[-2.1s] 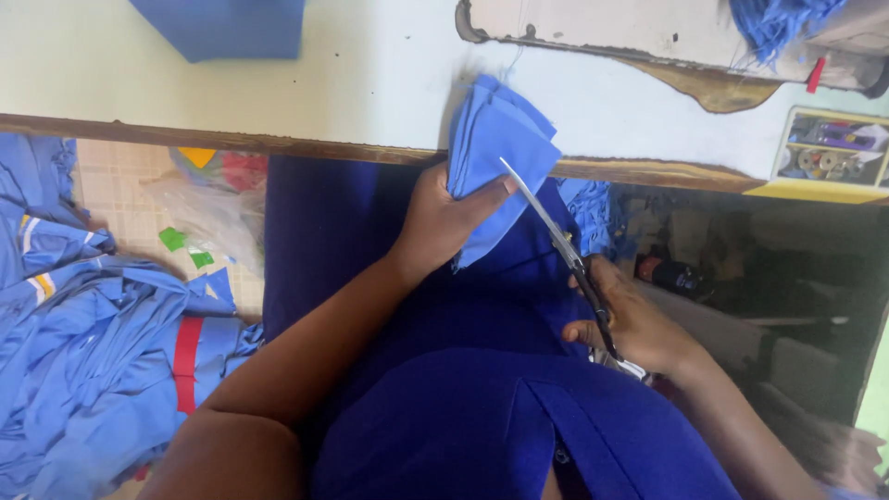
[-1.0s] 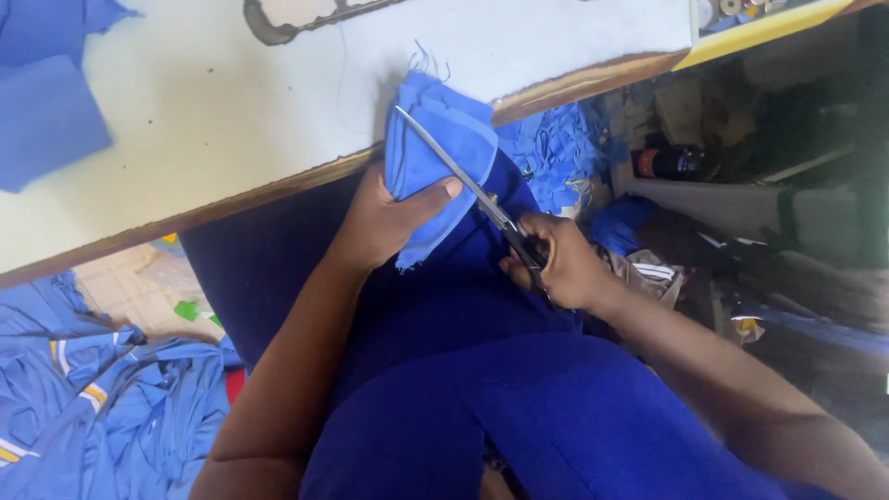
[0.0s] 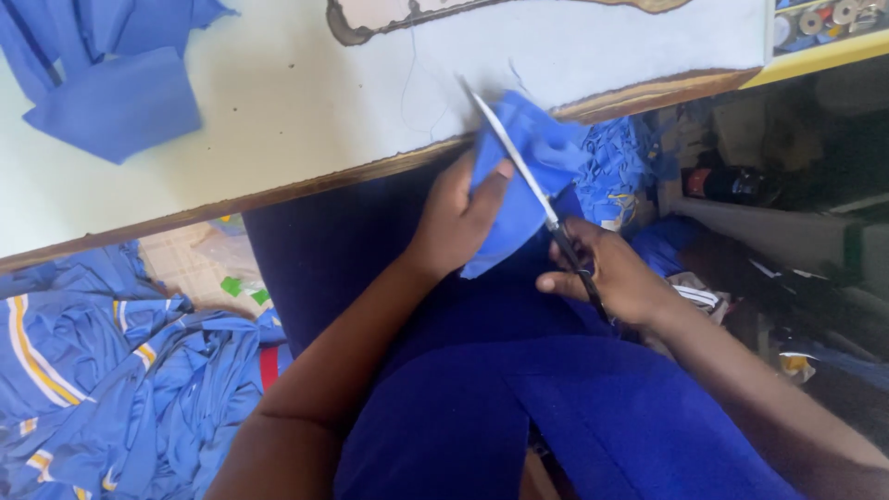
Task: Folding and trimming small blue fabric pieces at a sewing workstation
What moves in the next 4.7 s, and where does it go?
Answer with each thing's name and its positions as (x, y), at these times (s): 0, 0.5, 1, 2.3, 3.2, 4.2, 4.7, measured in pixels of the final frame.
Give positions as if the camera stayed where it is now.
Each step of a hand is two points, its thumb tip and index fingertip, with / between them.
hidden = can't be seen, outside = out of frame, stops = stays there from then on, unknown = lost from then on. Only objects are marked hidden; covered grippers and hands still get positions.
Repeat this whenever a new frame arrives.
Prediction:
black-handled scissors: (558, 231) (643, 276) (676, 340) outside outside stops
stack of blue fabric pieces: (517, 178) (624, 233) (702, 278) outside stops
small blue fabric piece: hidden hidden hidden hidden (363, 106) (387, 123) (359, 129)
small blue fabric piece: hidden hidden hidden hidden hidden (432, 253) (416, 246)
left hand: (509, 164)/(508, 189) (631, 208)/(637, 213) (732, 255)/(729, 250) (204, 147)/(197, 119) outside (369, 150)/(373, 121) (426, 217)/(419, 212)
right hand: (539, 281)/(557, 259) (608, 299)/(616, 307) (648, 351)/(642, 377) (540, 25)/(579, 29) (396, 120)/(416, 117) (465, 209)/(472, 188) (436, 204)/(440, 212)

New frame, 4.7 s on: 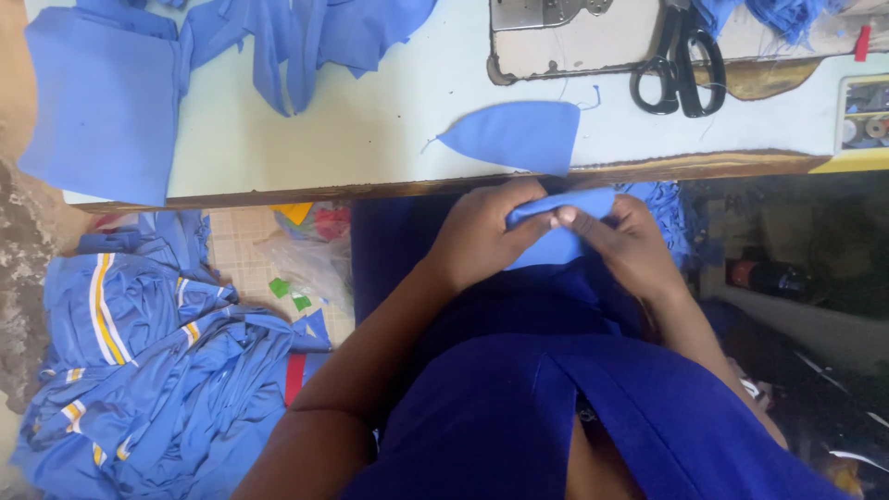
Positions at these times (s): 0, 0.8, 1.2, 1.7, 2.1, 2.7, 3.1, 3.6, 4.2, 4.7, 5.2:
small blue fabric piece: (558, 225) (531, 129) (545, 132) (545, 132) (545, 132) (545, 132) hidden hidden hidden hidden hidden
small blue fabric piece: hidden hidden hidden (433, 0) (516, 233) (565, 232) (543, 145) (537, 127) (537, 127) (531, 129) (539, 118)
left hand: (555, 213)/(545, 210) (468, 119)/(468, 123) (470, 115)/(477, 112) (448, 0)/outside (516, 179)/(517, 174) (536, 205)/(534, 160) (492, 142)/(493, 139) (418, 55)/(380, 19) (420, 87)/(404, 72) (484, 146)/(471, 125) (465, 125)/(460, 112)
right hand: (564, 204)/(564, 212) (583, 107)/(606, 72) (487, 187)/(499, 115) (533, 177)/(558, 92) (543, 180)/(550, 190) (562, 209)/(557, 206) (573, 115)/(571, 117) (493, 166)/(512, 99) (480, 186)/(494, 110) (513, 173)/(527, 109) (473, 166)/(483, 91)

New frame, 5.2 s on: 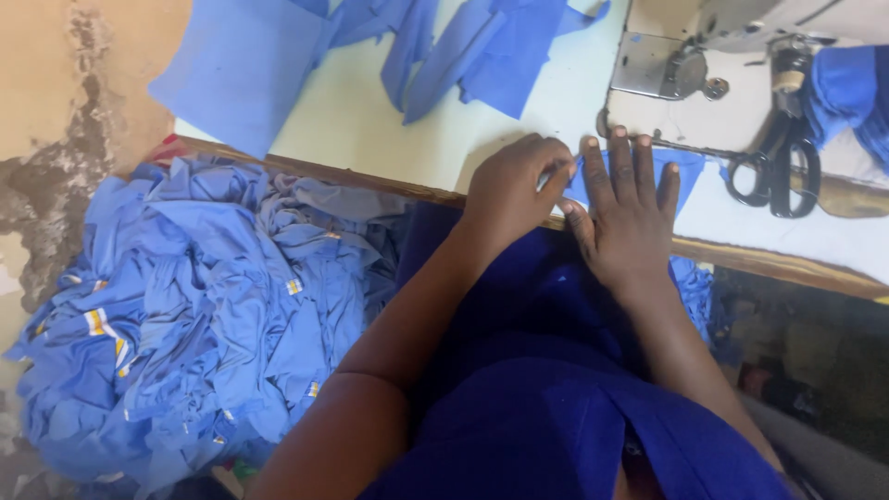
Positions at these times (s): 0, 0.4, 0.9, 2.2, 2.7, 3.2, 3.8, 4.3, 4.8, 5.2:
small blue fabric piece: hidden (459, 53) (614, 211) (608, 179) (609, 173) (616, 174) (616, 174) (616, 174) (616, 174) hidden
small blue fabric piece: hidden hidden hidden hidden hidden hidden (506, 45) (531, 63) (627, 236) (630, 198)
left hand: (564, 166)/(565, 154) (469, 60)/(456, 58) (558, 233)/(590, 246) (555, 161)/(549, 167) (548, 162)/(562, 150) (540, 152)/(558, 147) (474, 40)/(493, 30) (530, 58)/(543, 57) (594, 228)/(604, 218) (560, 190)/(561, 188)
right hand: (561, 205)/(589, 141) (558, 204)/(582, 142) (670, 203)/(660, 179) (660, 151)/(665, 140) (659, 146)/(662, 135) (555, 201)/(568, 149) (552, 208)/(563, 147) (585, 207)/(596, 145) (664, 198)/(657, 203) (683, 183)/(695, 182)

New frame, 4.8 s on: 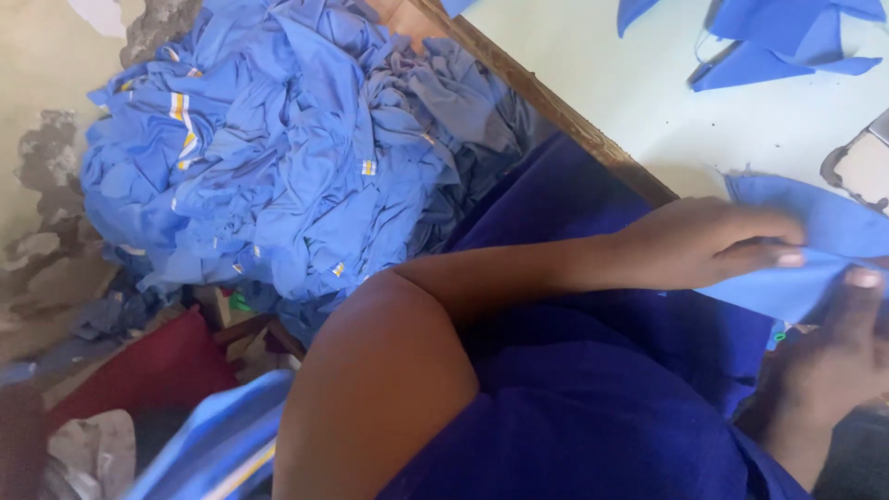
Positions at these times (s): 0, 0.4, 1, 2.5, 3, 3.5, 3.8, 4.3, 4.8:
small blue fabric piece: (785, 289) (820, 253) (813, 222) (813, 222) (813, 222) hidden hidden hidden hidden
small blue fabric piece: hidden hidden hidden (759, 41) (762, 292) (842, 241) (823, 243) (837, 263) (822, 229)
left hand: (790, 264)/(795, 259) (768, 207)/(768, 205) (691, 30)/(767, 8) outside/(778, 8) (791, 271)/(818, 253) (800, 185)/(791, 186) (774, 206)/(770, 202) (786, 209)/(771, 212) (764, 179)/(768, 164)
right hand: (863, 271)/(844, 273) outside (761, 232)/(838, 189) (751, 236)/(841, 194) (839, 292)/(834, 295) outside outside outside outside

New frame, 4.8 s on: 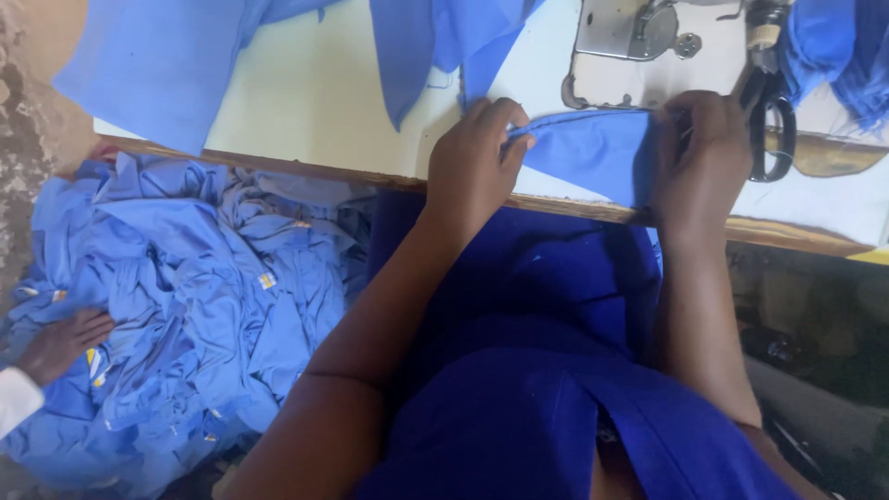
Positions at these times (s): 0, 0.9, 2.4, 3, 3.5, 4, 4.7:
small blue fabric piece: (594, 156) (578, 144) hidden hidden hidden hidden hidden
small blue fabric piece: hidden (401, 14) (579, 144) (608, 138) stops
small blue fabric piece: (299, 7) (299, 7) (299, 7) (299, 7) outside (531, 163) (584, 260)
left hand: (529, 140)/(521, 130) (410, 51)/(402, 47) (427, 95)/(464, 54) (434, 47)/(443, 44) (366, 3)/outside (522, 177)/(509, 156) (605, 196)/(618, 184)
right hand: (665, 114)/(670, 112) (526, 183)/(557, 108) (634, 108)/(658, 100) (662, 144)/(676, 147) (646, 168)/(651, 177) (642, 199)/(623, 172) (574, 234)/(573, 212)

